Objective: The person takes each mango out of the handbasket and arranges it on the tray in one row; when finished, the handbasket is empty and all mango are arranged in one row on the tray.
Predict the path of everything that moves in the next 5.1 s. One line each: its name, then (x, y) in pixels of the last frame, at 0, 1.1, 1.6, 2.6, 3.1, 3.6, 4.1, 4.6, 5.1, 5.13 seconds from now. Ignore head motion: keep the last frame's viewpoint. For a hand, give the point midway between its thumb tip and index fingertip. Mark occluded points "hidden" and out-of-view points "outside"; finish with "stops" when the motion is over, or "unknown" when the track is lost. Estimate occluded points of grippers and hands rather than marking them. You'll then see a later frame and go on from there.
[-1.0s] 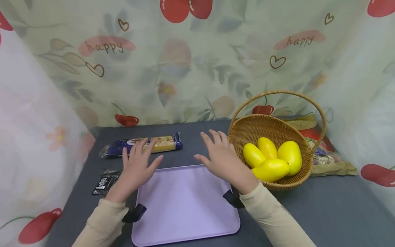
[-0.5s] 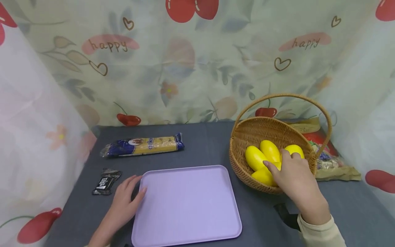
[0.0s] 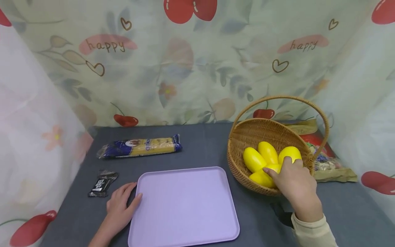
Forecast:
yellow mango: (264, 177) (259, 167) (259, 166) (258, 167) (263, 161) (267, 154) (249, 154) (212, 164) (185, 176) (183, 177)
right hand: (272, 166) (259, 158) (257, 160) (256, 160) (262, 152) (265, 144) (246, 145) (210, 156) (183, 168) (180, 169)

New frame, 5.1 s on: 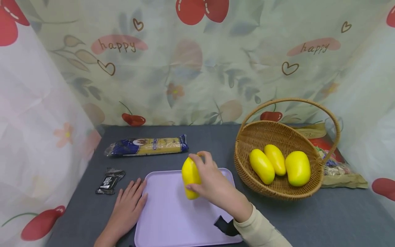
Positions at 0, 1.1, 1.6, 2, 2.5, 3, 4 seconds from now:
yellow mango: (191, 178) (159, 192) (160, 191) (158, 191) stops
right hand: (188, 169) (159, 181) (159, 181) (157, 180) (157, 179) (157, 181) (228, 155)

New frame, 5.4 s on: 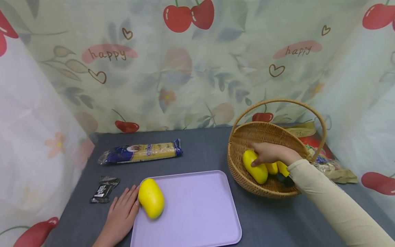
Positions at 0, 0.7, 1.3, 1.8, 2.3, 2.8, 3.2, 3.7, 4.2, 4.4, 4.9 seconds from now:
yellow mango: (255, 166) (254, 166) (251, 161) (251, 155) (251, 152) (241, 155) (223, 161) (197, 179) (181, 192) stops
right hand: (247, 153) (247, 157) (245, 151) (246, 145) (247, 141) (240, 144) (222, 151) (196, 167) (181, 179) stops

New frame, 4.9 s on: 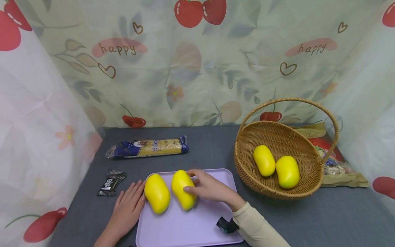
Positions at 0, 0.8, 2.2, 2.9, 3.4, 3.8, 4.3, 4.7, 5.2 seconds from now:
right hand: (185, 179) (181, 181) (190, 178) (255, 145) (259, 147) (259, 151) stops

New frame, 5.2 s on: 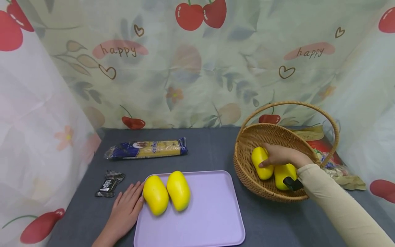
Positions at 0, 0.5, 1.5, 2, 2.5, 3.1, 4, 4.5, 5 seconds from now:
yellow mango: (262, 163) (259, 159) (250, 158) (219, 179) (203, 189) (199, 186) stops
right hand: (256, 153) (254, 149) (247, 148) (217, 170) (202, 178) (198, 175) (198, 175) (200, 173) (228, 155)

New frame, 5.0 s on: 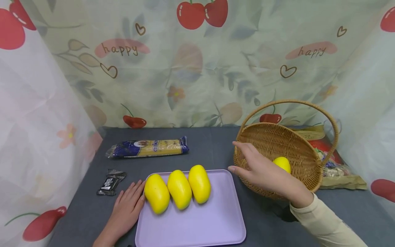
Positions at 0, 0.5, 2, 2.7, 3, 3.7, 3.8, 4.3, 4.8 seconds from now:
yellow mango: (281, 167) (281, 167) (269, 170) (270, 170) (270, 170) (269, 165) (269, 163) (266, 157) (258, 163)
right hand: (230, 154) (250, 143) (261, 159) (261, 161) (262, 161) (261, 156) (261, 154) (260, 148) (255, 153)

